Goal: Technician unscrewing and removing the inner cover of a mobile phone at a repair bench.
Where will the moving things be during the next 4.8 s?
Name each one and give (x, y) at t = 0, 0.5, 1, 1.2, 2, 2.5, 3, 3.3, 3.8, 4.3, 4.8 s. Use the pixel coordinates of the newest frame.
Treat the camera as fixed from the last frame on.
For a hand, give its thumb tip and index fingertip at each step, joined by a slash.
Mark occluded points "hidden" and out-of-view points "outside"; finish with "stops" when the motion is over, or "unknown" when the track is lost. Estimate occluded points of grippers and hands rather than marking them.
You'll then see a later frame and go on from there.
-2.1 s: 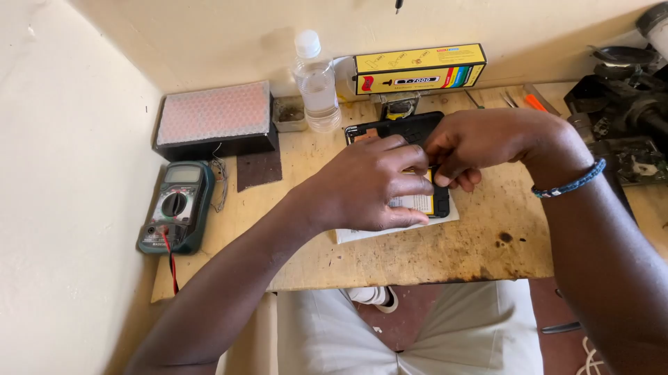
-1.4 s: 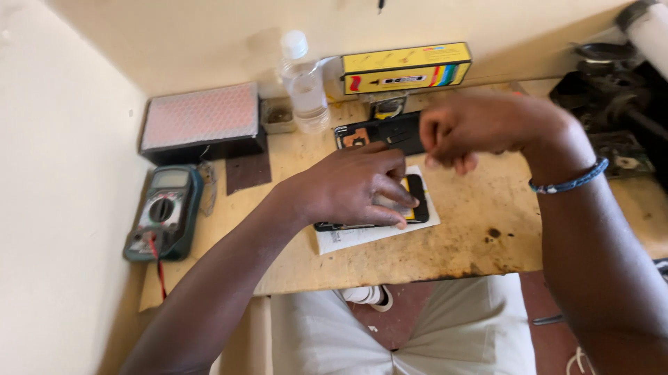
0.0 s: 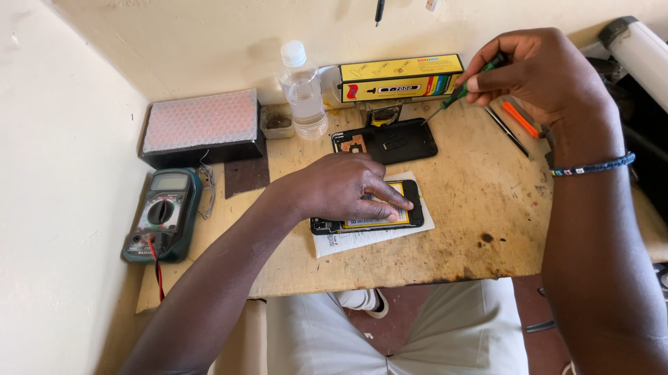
green-handled precision screwdriver: (459, 93) (455, 96) (458, 123) (457, 130) (453, 138) (452, 138) (453, 139) (453, 139) (453, 140) (423, 144) (423, 147)
left hand: (393, 218)/(408, 208) (394, 217)/(409, 208) (396, 220)/(411, 205) (397, 221)/(410, 205) (399, 223)/(414, 197) (398, 223)/(414, 197) (398, 223)/(415, 197) (398, 222)/(414, 198) (399, 222)/(413, 198) (399, 222)/(414, 199) (394, 234)/(413, 198)
right hand: (466, 85)/(472, 79) (464, 90)/(465, 83) (472, 125)/(470, 113) (470, 131)/(469, 120) (467, 133)/(471, 135) (468, 133)/(471, 135) (468, 136)/(470, 136) (467, 135)/(469, 137) (461, 138)/(462, 136) (405, 136)/(426, 134) (421, 154)/(418, 138)

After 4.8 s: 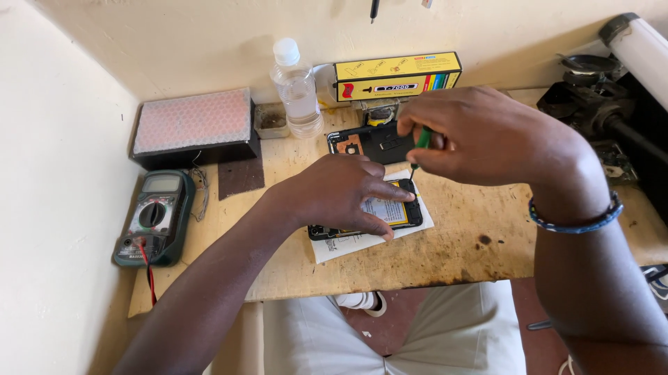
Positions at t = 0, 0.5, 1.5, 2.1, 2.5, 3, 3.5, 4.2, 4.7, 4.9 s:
green-handled precision screwdriver: (420, 149) (421, 149) (417, 145) (413, 141) (415, 142) (445, 85) (442, 85) (436, 93) (442, 94) (436, 101)
opened phone with exposed yellow-edged battery: (365, 209) (365, 210) (365, 211) (364, 209) (364, 210) (363, 209) (361, 199) (359, 193) stops
left hand: (390, 237)/(410, 200) (391, 235)/(410, 200) (397, 227)/(409, 201) (398, 209)/(409, 198) (397, 207)/(408, 200) (391, 241)/(409, 199) (387, 230)/(406, 190) (383, 222)/(406, 187) stops
right hand: (417, 156)/(414, 140) (408, 134)/(422, 140) (403, 150)/(411, 137) (421, 141)/(400, 136) (424, 146)/(404, 139) (441, 89)/(442, 83) (440, 90)/(441, 88) (435, 91)/(433, 94) (435, 96)/(441, 87) (430, 103)/(437, 94)

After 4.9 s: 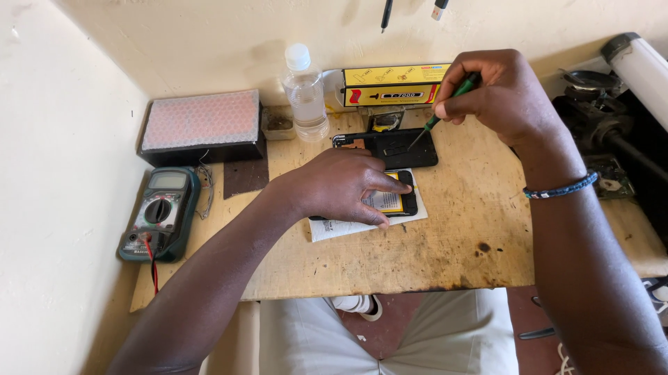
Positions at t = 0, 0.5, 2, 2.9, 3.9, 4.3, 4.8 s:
green-handled precision screwdriver: (443, 110) (443, 112) (428, 128) (422, 137) (414, 146) (409, 143) (411, 141)
right hand: (436, 113)/(444, 105) (438, 111)/(445, 104) (419, 133)/(424, 127) (417, 139)/(418, 137) (403, 125)/(412, 124) (409, 142)/(389, 129) (402, 146)/(402, 116)

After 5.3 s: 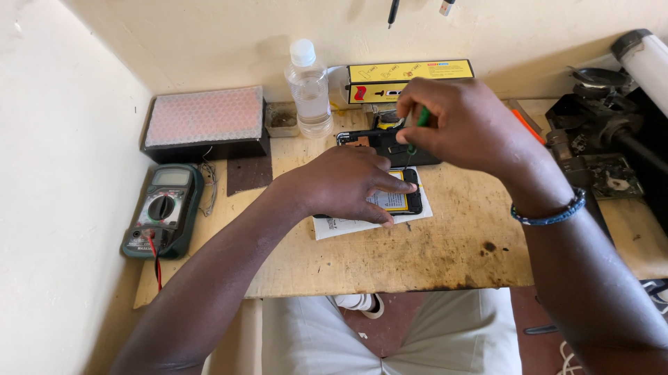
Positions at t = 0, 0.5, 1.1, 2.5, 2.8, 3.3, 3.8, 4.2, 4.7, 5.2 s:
green-handled precision screwdriver: (416, 136) (442, 105) (446, 100) (443, 83) (443, 83) (441, 82) (459, 99) (434, 143) (426, 153) (424, 158)
left hand: (393, 226)/(412, 193) (391, 224)/(412, 192) (393, 222)/(409, 189) (386, 124)/(384, 112) (385, 124)/(383, 112) (386, 125)/(382, 112) (383, 136)/(387, 131) (385, 177)/(408, 180) stops
right hand: (404, 137)/(409, 120) (434, 105)/(442, 105) (435, 98)/(446, 93) (441, 83)/(463, 70) (440, 84)/(462, 71) (439, 92)/(460, 68) (455, 102)/(458, 68) (428, 157)/(416, 133) (419, 166)/(406, 146) (415, 167)/(411, 158)

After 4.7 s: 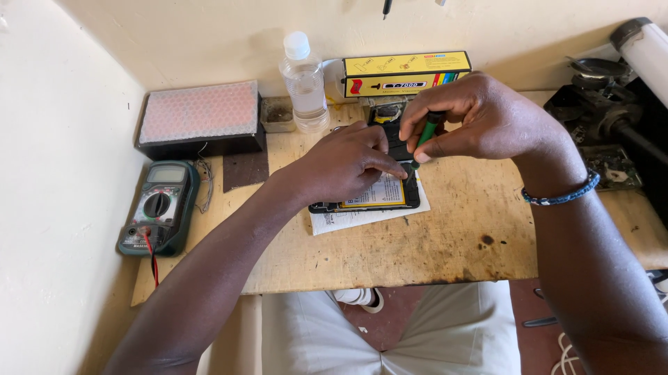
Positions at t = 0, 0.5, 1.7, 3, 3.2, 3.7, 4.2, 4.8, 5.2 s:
green-handled precision screwdriver: (423, 146) (420, 151) (421, 147) (418, 146) (417, 145) (415, 157) stops
left hand: (381, 170)/(407, 172) (381, 172)/(405, 174) (380, 172)/(405, 175) (381, 172)/(403, 182) (382, 174)/(404, 181) (390, 185)/(401, 183) (378, 176)/(399, 182) stops
right hand: (416, 159)/(402, 139) (411, 160)/(407, 151) (412, 159)/(410, 146) (408, 158)/(404, 138) (403, 155)/(423, 142) (415, 160)/(385, 141) (392, 161)/(386, 131) (421, 158)/(392, 154) (397, 153)/(400, 146)

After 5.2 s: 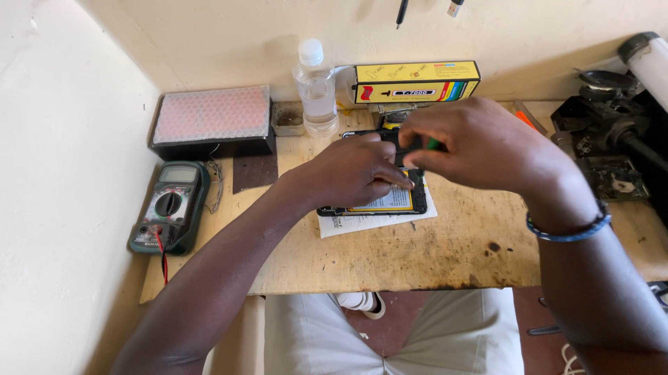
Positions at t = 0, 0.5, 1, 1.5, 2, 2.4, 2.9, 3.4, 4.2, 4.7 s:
green-handled precision screwdriver: (426, 157) (450, 131) (451, 102) (451, 102) (452, 111) (451, 108) (460, 135) (455, 141) (453, 140) (436, 154)
left hand: (387, 184)/(411, 188) (391, 181)/(412, 185) (410, 199)/(423, 191) (405, 193)/(423, 186) (396, 160)/(397, 162) (387, 146)/(389, 146) (396, 177)/(418, 182) (398, 177)/(418, 182) (396, 177)/(417, 182) (403, 192)/(401, 182)
right hand: (407, 157)/(411, 151) (433, 143)/(435, 129) (445, 104)/(447, 101) (444, 106)/(448, 101) (445, 121)/(447, 111) (447, 115)/(451, 108) (464, 145)/(471, 132) (460, 150)/(464, 138) (454, 153)/(460, 140) (444, 151)/(426, 151)

